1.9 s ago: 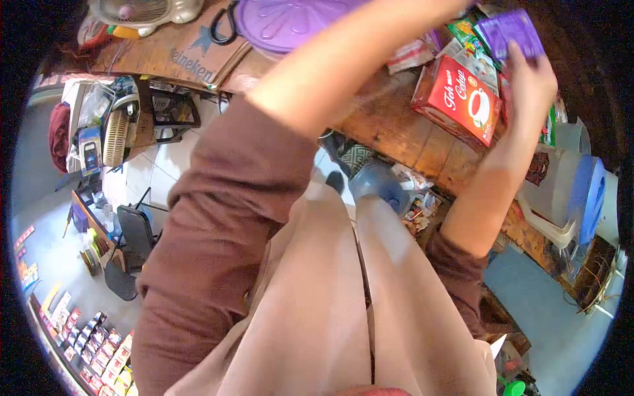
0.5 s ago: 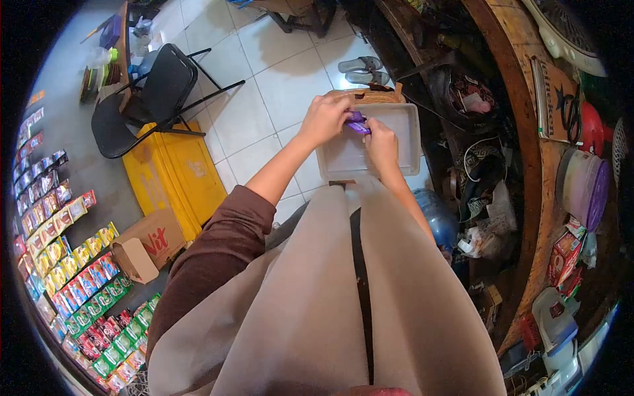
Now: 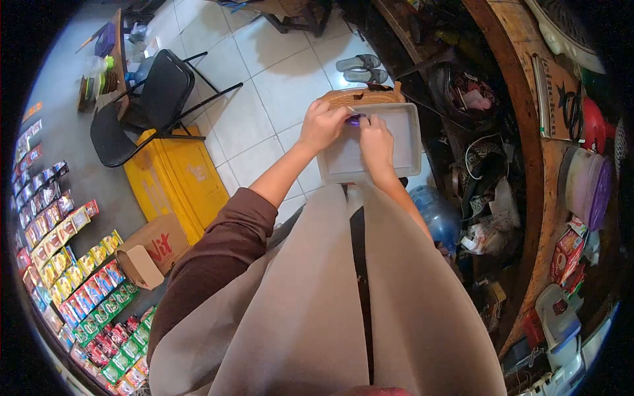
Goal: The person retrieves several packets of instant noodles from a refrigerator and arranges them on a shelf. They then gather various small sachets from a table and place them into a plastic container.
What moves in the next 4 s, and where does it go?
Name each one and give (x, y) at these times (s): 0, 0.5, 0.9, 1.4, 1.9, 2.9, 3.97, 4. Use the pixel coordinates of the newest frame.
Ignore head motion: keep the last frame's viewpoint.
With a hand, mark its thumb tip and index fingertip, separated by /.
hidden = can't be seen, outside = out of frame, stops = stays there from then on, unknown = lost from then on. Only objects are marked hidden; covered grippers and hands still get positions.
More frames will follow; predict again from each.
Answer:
purple sachet: (354, 120) (357, 120) (359, 121) (357, 120) (364, 122) hidden (558, 231) (558, 231)
left hand: (347, 118)/(346, 116) (352, 117)/(352, 114) (346, 119)/(349, 115) (352, 125)/(354, 114) (357, 123)/(358, 106) (584, 209)/(586, 197) (567, 254)/(571, 251) (563, 253)/(567, 250)
right hand: (365, 128)/(365, 126) (365, 130)/(366, 122) (364, 133)/(369, 123) (360, 127)/(368, 117) (411, 143)/(421, 128) (581, 225)/(590, 205) (586, 223)/(588, 221) (589, 220)/(589, 219)

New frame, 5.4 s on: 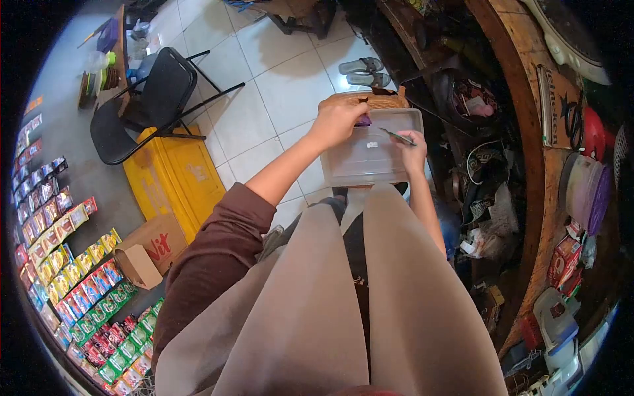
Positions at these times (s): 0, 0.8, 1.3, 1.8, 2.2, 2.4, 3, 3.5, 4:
purple sachet: (363, 120) (362, 124) (361, 122) (360, 124) (389, 136) (411, 147) stops
green sachet: (398, 137) (383, 121) (378, 118) (374, 114) (380, 114) stops
purple sachet: hidden hidden hidden hidden hidden hidden hidden (598, 264) (490, 201)
small white sachet: hidden hidden hidden hidden hidden hidden hidden (592, 258) (553, 269)
left hand: (360, 119)/(364, 114) (353, 122)/(357, 119) (349, 119)/(354, 118) (347, 122)/(353, 120) (408, 129)/(418, 120) (523, 236)/(532, 231) (579, 210)/(582, 202) (600, 247)/(601, 240) (492, 194)/(495, 182)
right hand: (393, 135)/(396, 133) (378, 126)/(382, 111) (388, 119)/(387, 114) (388, 116)/(387, 106) (451, 167)/(464, 154) (533, 241)/(544, 232) (573, 228)/(575, 230) (583, 236)/(582, 235) (517, 244)/(518, 235)

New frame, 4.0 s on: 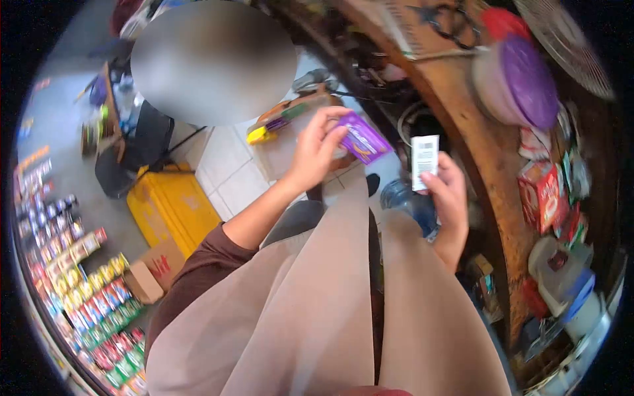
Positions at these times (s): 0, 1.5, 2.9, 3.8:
purple sachet: (363, 138) (281, 126) hidden (279, 126)
small white sachet: (425, 162) (288, 165) hidden (291, 166)
left hand: (344, 126)/(347, 115) (271, 127)/(270, 126) (563, 160)/(562, 157) (523, 177)/(521, 171)
right hand: (423, 174)/(425, 165) (301, 160)/(300, 156) (549, 195)/(557, 198) (547, 227)/(545, 219)

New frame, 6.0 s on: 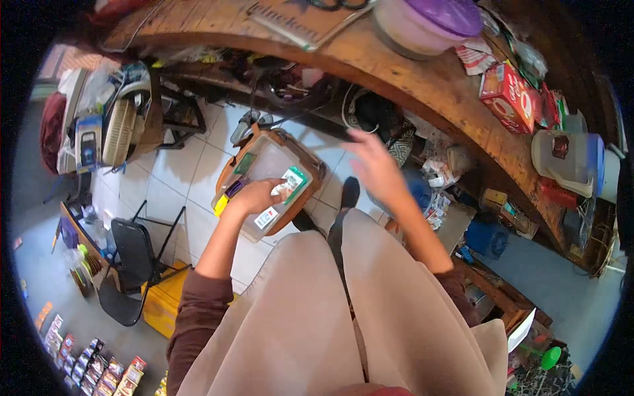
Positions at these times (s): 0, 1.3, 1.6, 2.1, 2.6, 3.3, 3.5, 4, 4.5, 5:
green and white seasoning sachet: (290, 184) hidden hidden (277, 190) stops
yellow seasoning sachet: hidden (528, 69) (563, 74) (291, 154) (229, 191) (212, 209) stops
small white sachet with red mark: hidden (525, 57) (448, 72) (212, 187) (201, 212) (233, 228) (233, 227) (253, 224) (269, 213) (272, 215)
left hand: (283, 199)/(283, 180) (532, 56)/(524, 47) (518, 36)/(511, 25) (207, 185)/(198, 182) (201, 210)/(195, 206) (229, 226)/(218, 215) (230, 226)/(221, 219) (245, 228)/(236, 223) (261, 219)/(258, 212) (264, 222)/(261, 214)
right hand: (355, 164)/(347, 147) (533, 79)/(536, 79) (561, 85)/(559, 78) (299, 150)/(296, 159) (238, 186)/(235, 182) (220, 199)/(219, 195) (221, 201)/(221, 196) (226, 199)/(225, 198) (218, 200)/(218, 200) (226, 203)/(219, 200)

